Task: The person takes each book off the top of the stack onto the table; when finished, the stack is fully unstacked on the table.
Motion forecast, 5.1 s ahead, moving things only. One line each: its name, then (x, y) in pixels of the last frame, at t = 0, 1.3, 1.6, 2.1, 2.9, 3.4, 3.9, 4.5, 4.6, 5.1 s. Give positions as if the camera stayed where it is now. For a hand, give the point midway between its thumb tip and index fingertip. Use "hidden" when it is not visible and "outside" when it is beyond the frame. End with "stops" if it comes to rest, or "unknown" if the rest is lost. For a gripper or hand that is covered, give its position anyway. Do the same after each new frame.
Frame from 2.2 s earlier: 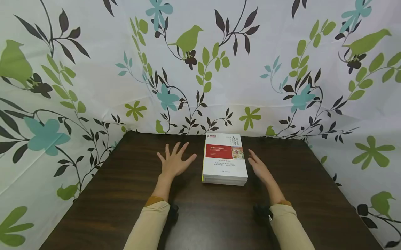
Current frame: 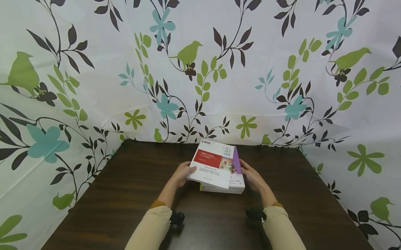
white and red book: (212, 162) (184, 159) (178, 157) (169, 156) (150, 158) (148, 159) (145, 159) (141, 161) (140, 161) (138, 161)
left hand: (193, 167) (163, 165) (157, 163) (147, 163) (127, 165) (125, 165) (122, 165) (112, 168) (111, 170) (109, 161)

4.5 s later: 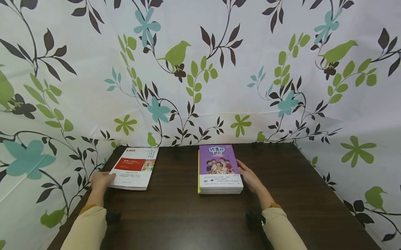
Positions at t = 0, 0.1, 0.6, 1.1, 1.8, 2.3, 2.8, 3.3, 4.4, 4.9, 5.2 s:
purple book: (219, 166) (219, 166) (219, 166) (219, 166) (219, 166) (219, 166) (219, 166) (219, 166) (219, 165) (214, 166) (209, 167)
left hand: (104, 178) (103, 179) (100, 170) (128, 156) (156, 153) (172, 157) (188, 164) (198, 170) (202, 174) (195, 171) (189, 171)

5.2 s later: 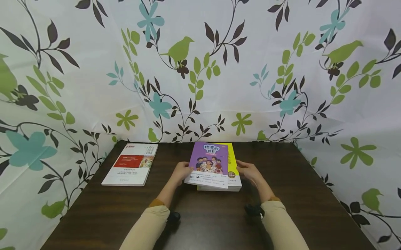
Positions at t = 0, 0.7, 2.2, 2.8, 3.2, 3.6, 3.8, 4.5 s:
purple book: (209, 164) (199, 164) (175, 164) stops
left hand: (189, 168) (179, 169) (153, 171) (154, 171) (156, 170) (157, 168) (158, 165) (167, 163)

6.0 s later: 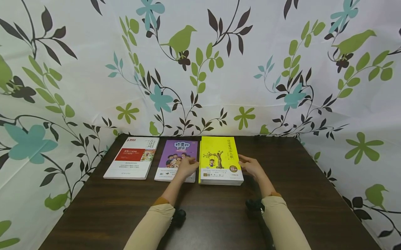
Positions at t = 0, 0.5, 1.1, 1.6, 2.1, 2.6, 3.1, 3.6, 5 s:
yellow book with tree drawing: (220, 158) (220, 158) (220, 158) (223, 159) (225, 159) (225, 160) (230, 160) (235, 161) (253, 161)
right hand: (239, 159) (239, 160) (237, 160) (239, 161) (241, 161) (242, 162) (248, 162) (254, 163) (274, 166)

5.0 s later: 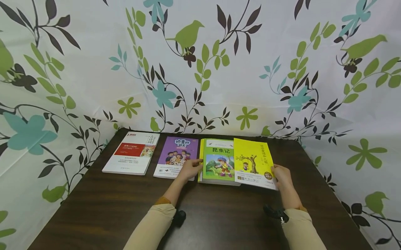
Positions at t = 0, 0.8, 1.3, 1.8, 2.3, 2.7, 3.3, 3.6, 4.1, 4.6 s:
right hand: (275, 168) (284, 171) (282, 167) (278, 166) (260, 164) (252, 164) (239, 165) (239, 164) (237, 166) (238, 167)

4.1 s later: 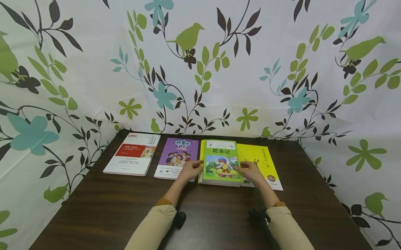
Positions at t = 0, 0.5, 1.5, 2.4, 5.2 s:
green illustrated book: (222, 160) (225, 161) (228, 159) (258, 159) (296, 168)
right hand: (237, 166) (238, 168) (244, 160) (278, 162) (319, 174)

